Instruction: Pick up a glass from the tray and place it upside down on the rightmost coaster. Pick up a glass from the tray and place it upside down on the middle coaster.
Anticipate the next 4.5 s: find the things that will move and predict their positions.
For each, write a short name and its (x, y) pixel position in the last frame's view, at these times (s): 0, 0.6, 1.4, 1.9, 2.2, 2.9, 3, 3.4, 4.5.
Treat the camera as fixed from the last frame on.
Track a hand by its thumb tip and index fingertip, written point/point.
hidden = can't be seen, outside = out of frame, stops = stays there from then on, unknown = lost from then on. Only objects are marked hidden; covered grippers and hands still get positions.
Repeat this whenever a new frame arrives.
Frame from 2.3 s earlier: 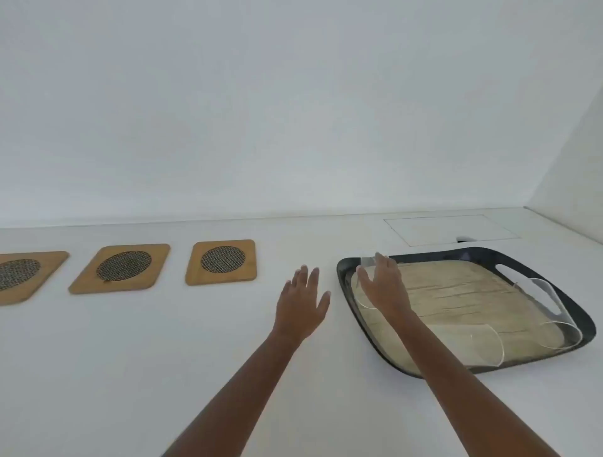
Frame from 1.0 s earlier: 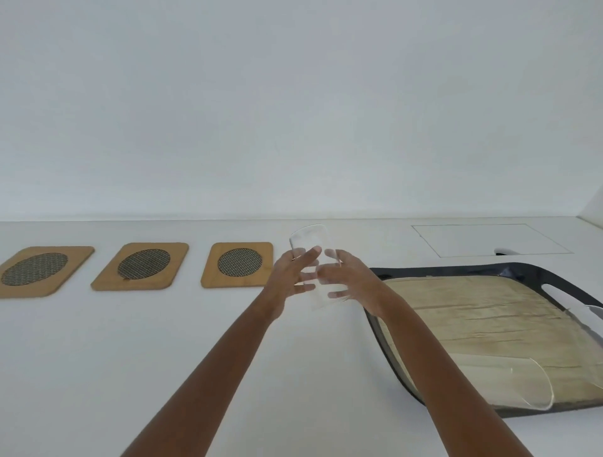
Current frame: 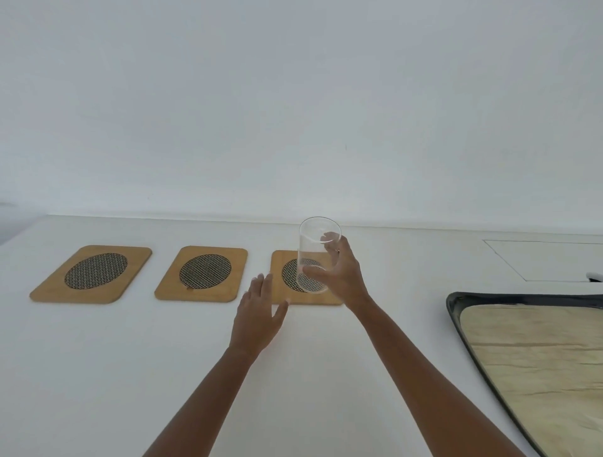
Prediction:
clear drinking glass: (318, 254) (306, 247) stops
clear drinking glass: outside outside outside outside outside outside outside outside (491, 324)
left hand: (285, 297)/(268, 271) (282, 298)/(275, 274) (282, 298)/(276, 274) (282, 297)/(275, 272) (294, 308)/(287, 278) (564, 409)/(543, 361) (600, 436)/(569, 377) outside (475, 294)/(430, 244)
right hand: (301, 269)/(319, 244) (295, 262)/(308, 232) (305, 269)/(302, 240) (313, 278)/(317, 240) (349, 314)/(350, 270) (586, 386)/(569, 374) outside/(595, 391) outside (433, 333)/(443, 296)

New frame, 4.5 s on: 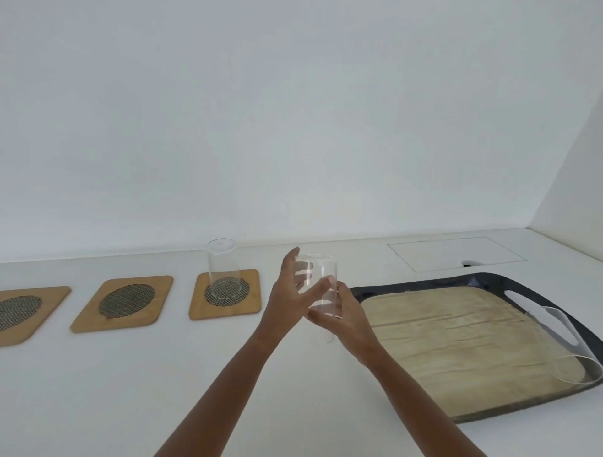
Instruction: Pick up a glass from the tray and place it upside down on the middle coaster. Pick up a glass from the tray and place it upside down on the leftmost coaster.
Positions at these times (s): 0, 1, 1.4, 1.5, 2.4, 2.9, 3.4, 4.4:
clear drinking glass: (319, 292) (149, 290) (101, 275) (104, 274) (116, 274) (119, 275) (123, 275) (125, 277)
left hand: (331, 278)/(304, 246) (168, 285)/(142, 269) (123, 270)/(95, 256) (120, 270)/(93, 257) (139, 271)/(113, 258) (141, 275)/(115, 257) (141, 294)/(117, 273) (133, 348)/(126, 327)
right hand: (301, 313)/(315, 285) (156, 338)/(182, 306) (152, 344)/(164, 321) (150, 342)/(162, 322) (154, 345)/(165, 323) (153, 344)/(163, 321) (150, 374)/(164, 344) (155, 368)/(167, 339)

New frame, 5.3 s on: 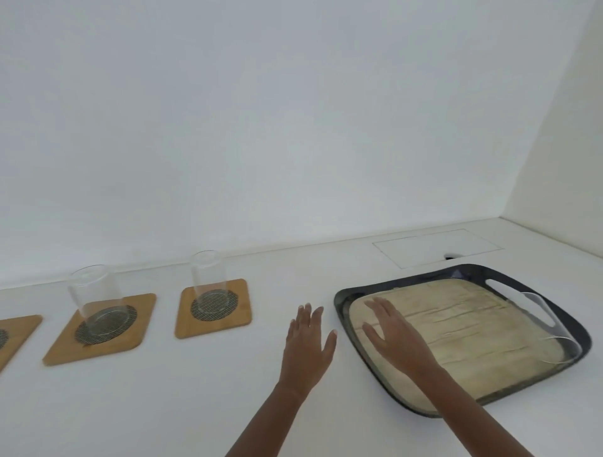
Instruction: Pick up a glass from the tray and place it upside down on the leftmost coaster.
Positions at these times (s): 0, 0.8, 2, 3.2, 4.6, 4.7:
clear drinking glass: (546, 328) (557, 319) (518, 315) (206, 363) outside outside
left hand: (332, 326)/(319, 301) (436, 335)/(418, 309) (416, 328)/(397, 302) (235, 331)/(245, 342) (7, 341)/outside outside
right hand: (362, 322)/(365, 300) (500, 313)/(507, 293) (483, 319)/(506, 290) (219, 354)/(235, 312) (65, 410)/(93, 371) (66, 408)/(89, 372)

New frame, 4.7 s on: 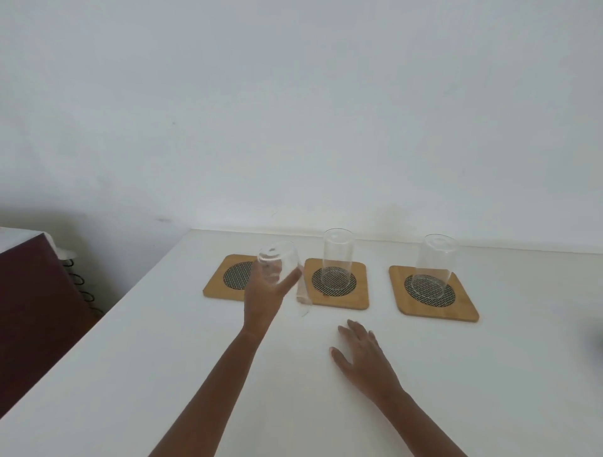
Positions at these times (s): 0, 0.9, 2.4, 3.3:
clear drinking glass: (285, 280) (240, 252) (243, 255) (244, 256)
left hand: (301, 268)/(278, 260) (255, 244)/(232, 239) (256, 273)/(236, 254) (256, 280)/(223, 255)
right hand: (332, 344)/(338, 320) (327, 332)/(335, 322) (255, 297)/(269, 277) (257, 297)/(272, 274)

